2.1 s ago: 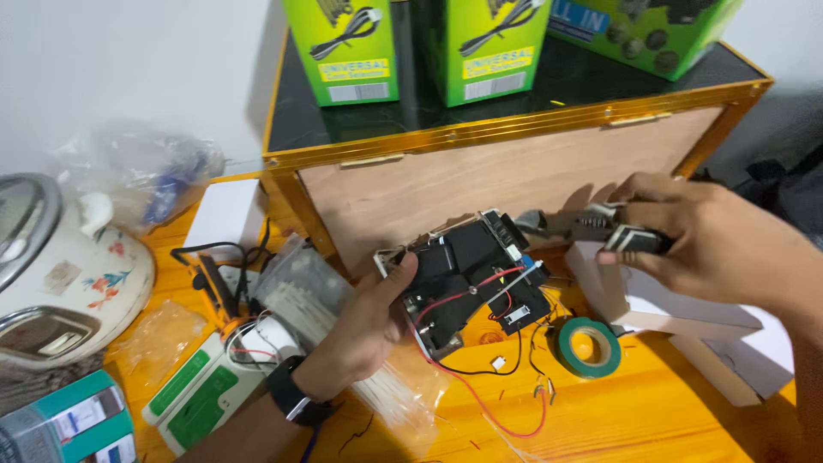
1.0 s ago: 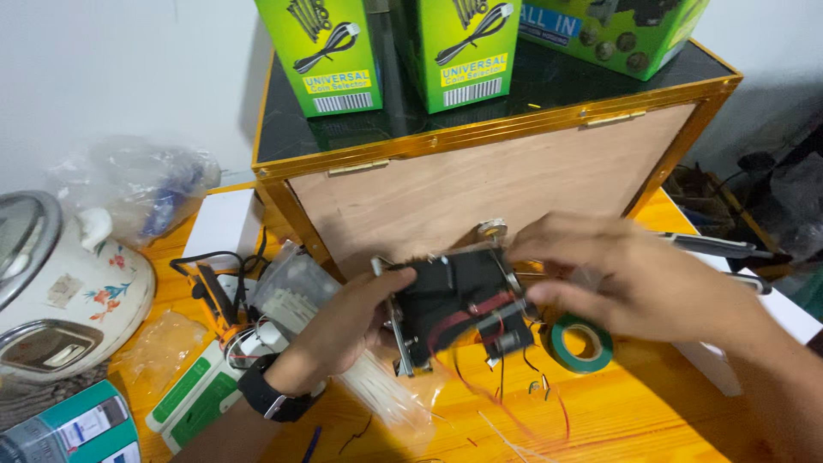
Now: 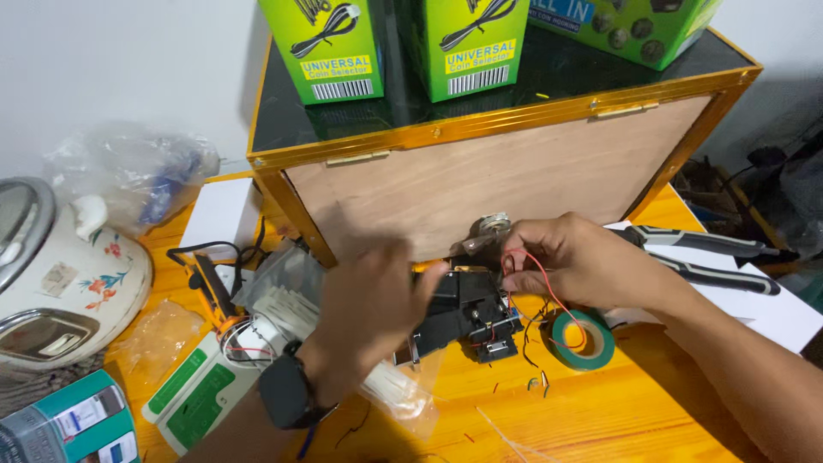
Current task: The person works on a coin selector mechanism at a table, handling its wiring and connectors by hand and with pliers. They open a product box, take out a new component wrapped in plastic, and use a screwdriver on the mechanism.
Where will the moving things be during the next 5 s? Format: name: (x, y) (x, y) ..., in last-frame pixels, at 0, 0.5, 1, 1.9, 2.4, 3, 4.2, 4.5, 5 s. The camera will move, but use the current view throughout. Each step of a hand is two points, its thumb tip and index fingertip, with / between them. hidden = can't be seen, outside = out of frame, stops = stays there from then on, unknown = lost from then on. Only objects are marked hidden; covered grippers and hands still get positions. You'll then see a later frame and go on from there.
black coin selector mechanism with wires: (459, 313) (476, 316) (480, 319) (482, 321) (482, 318) (480, 318) (475, 319) (478, 321) (483, 322)
left hand: (440, 269)/(403, 270) (505, 271)/(503, 272) (518, 279)/(518, 279) (520, 284)/(525, 286) (508, 265)/(518, 273) (516, 279)/(526, 275) (475, 233)/(489, 247) (510, 266)/(519, 276) (511, 266)/(518, 268)
right hand: (503, 290)/(510, 275) (543, 295)/(526, 281) (518, 269)/(507, 253) (527, 261)/(509, 240) (532, 264)/(530, 211) (531, 268)/(513, 258) (534, 289)/(532, 289) (529, 265)/(518, 257) (528, 276)/(522, 246)

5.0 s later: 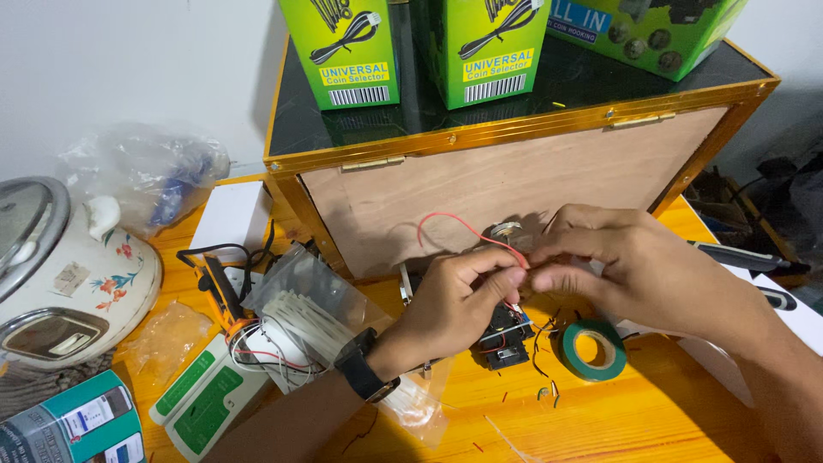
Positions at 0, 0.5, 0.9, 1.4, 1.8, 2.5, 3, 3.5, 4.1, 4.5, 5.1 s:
black coin selector mechanism with wires: (492, 331) (493, 330) (494, 329) (496, 325) (496, 327) (498, 330) (499, 331) (502, 328) (476, 321) (482, 323) (497, 317)
left hand: (522, 275)/(528, 276) (525, 285)/(531, 279) (529, 289)/(527, 280) (517, 268)/(522, 267) (520, 270)/(524, 269) (518, 275)/(536, 290) (519, 270)/(524, 272) (524, 269)/(522, 266) (482, 279)/(483, 267) (474, 327)/(467, 312) (482, 334)/(471, 340)
right hand: (539, 285)/(532, 255) (556, 290)/(537, 277) (558, 253)/(551, 242) (575, 261)/(554, 233) (589, 283)/(561, 261) (577, 282)/(568, 274) (579, 298)/(541, 273) (547, 255)/(536, 249) (533, 288)/(521, 269) (532, 304)/(520, 286) (546, 331)/(541, 326)

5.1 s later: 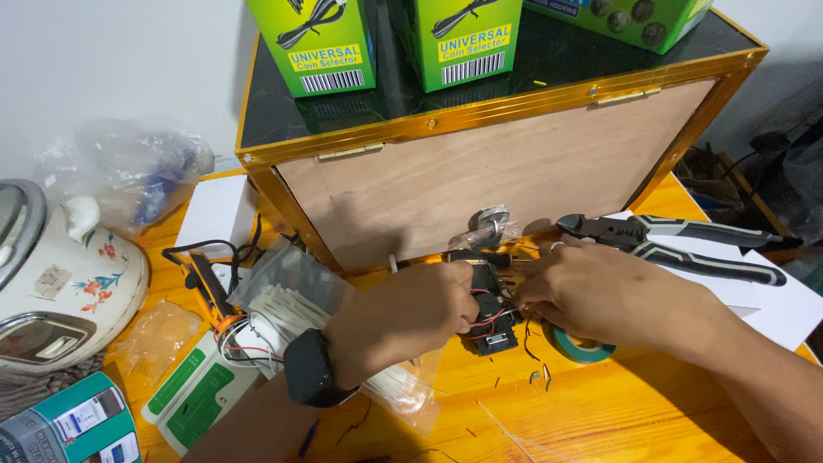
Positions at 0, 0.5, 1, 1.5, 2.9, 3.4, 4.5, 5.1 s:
black coin selector mechanism with wires: (482, 306) (481, 315) (462, 320) (475, 321) (480, 322) (477, 320) (490, 329) (492, 330)
left hand: (467, 324)/(456, 330) (471, 321)/(460, 316) (470, 296)/(460, 289) (508, 289)/(502, 288) (502, 272)/(496, 263) (502, 272)/(493, 262) (506, 295)/(495, 257) (512, 284)/(505, 260)
right hand: (530, 318)/(525, 313) (526, 379)/(516, 365) (499, 305)/(499, 300) (571, 309)/(561, 296) (527, 266)/(517, 253) (569, 305)/(535, 270) (542, 298)/(510, 262) (516, 260)/(513, 261)

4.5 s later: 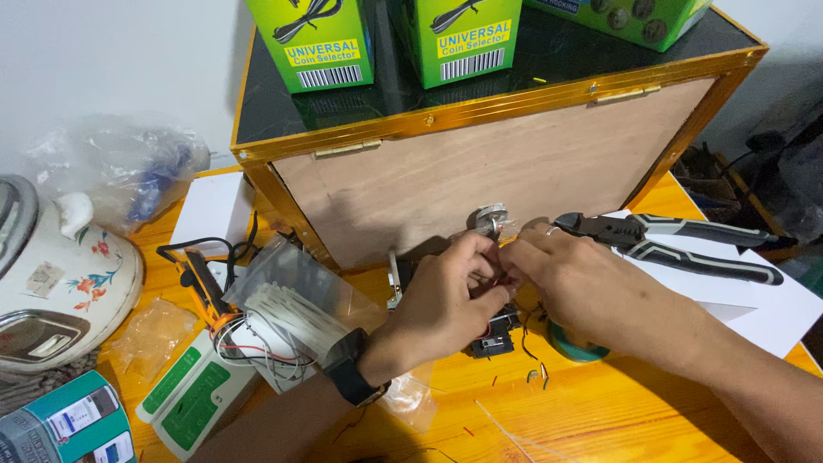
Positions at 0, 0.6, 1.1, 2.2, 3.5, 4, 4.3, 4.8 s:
black coin selector mechanism with wires: (487, 331) (490, 332) (490, 327) (485, 320) (482, 323) (463, 315) (448, 308) (481, 309)
left hand: (504, 296)/(493, 258) (510, 285)/(503, 261) (501, 276)/(504, 267) (491, 275)/(495, 270) (502, 273)/(502, 265) (479, 266)/(478, 264) (414, 289)/(375, 264) (422, 309)/(394, 258)
right hand: (540, 300)/(508, 263) (514, 261)/(511, 263) (510, 284)/(502, 258) (511, 275)/(513, 260) (531, 292)/(508, 255) (518, 259)/(518, 249) (498, 310)/(512, 255) (517, 327)/(507, 252)

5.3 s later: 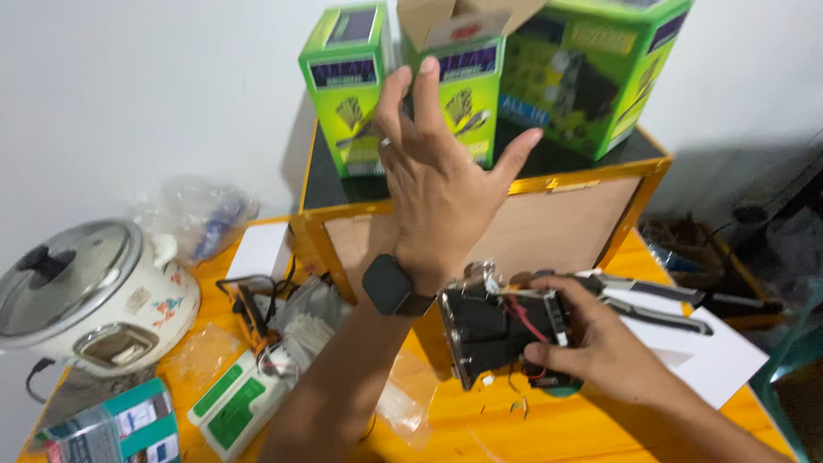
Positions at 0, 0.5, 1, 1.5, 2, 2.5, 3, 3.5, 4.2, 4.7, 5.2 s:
black coin selector mechanism with wires: (504, 332) (507, 347) (554, 318) (731, 216) (591, 294) (492, 354) (483, 362) (475, 366) (480, 330) (493, 342) (445, 107)
green coin selector box with open flaps: (463, 96) (467, 75) (486, 73) (471, 340) (472, 376) (481, 382) (483, 392) (486, 399) (486, 361) (499, 373) (464, 179)
left hand: (535, 137)/(424, 67) (533, 117)/(444, 16) (475, 183)/(472, 136) (354, 400)/(332, 367) (419, 409)/(384, 353) (423, 402)/(392, 349) (424, 412)/(400, 360) (419, 411)/(410, 359) (427, 394)/(383, 305) (442, 420)/(416, 317) (474, 281)/(374, 162)
right hand: (527, 351)/(524, 287) (528, 368)/(524, 294) (578, 340)/(576, 262) (618, 321)/(624, 240) (641, 354)/(623, 232) (558, 396)/(485, 300) (554, 429)/(479, 317) (524, 403)/(470, 327) (558, 342)/(523, 248) (567, 396)/(553, 318) (540, 313)/(576, 222)

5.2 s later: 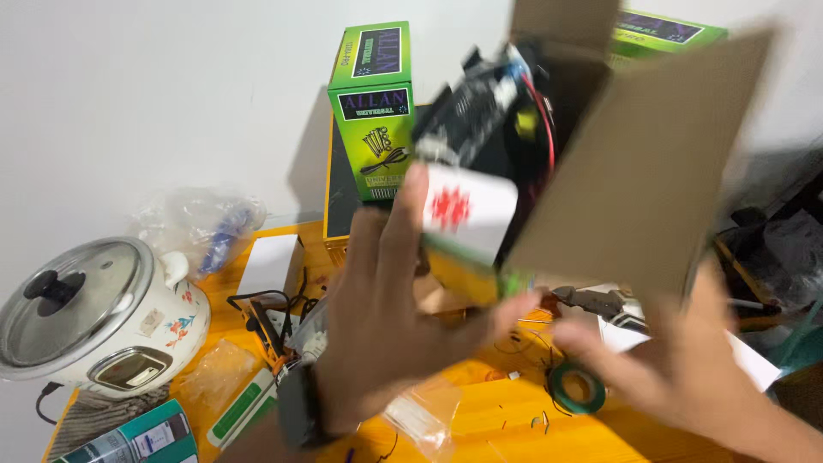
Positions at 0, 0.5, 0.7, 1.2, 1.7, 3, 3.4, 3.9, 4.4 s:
black coin selector mechanism with wires: (489, 122) (477, 43) (459, 21) (437, 23) hidden hidden hidden hidden hidden
green coin selector box with open flaps: (514, 206) (510, 131) (499, 118) (480, 92) (463, 147) stops
closed green coin selector box: (662, 39) (662, 39) (662, 39) (662, 39) (662, 39) (512, 298) (435, 338) (452, 334) (461, 339)
left hand: (523, 314)/(422, 192) (489, 203)/(501, 129) (469, 187)/(491, 111) (467, 171)/(467, 97) (464, 278)/(467, 245) (441, 364)/(393, 213) (408, 376)/(393, 292) (425, 378)/(413, 300) (476, 390)/(449, 315)
right hand: (579, 336)/(625, 245) (516, 213)/(557, 120) (507, 185)/(540, 124) (507, 173)/(514, 107) (624, 138)/(731, 70) (595, 358)/(611, 235) (488, 376)/(487, 286) (499, 376)/(494, 281) (499, 390)/(494, 315)

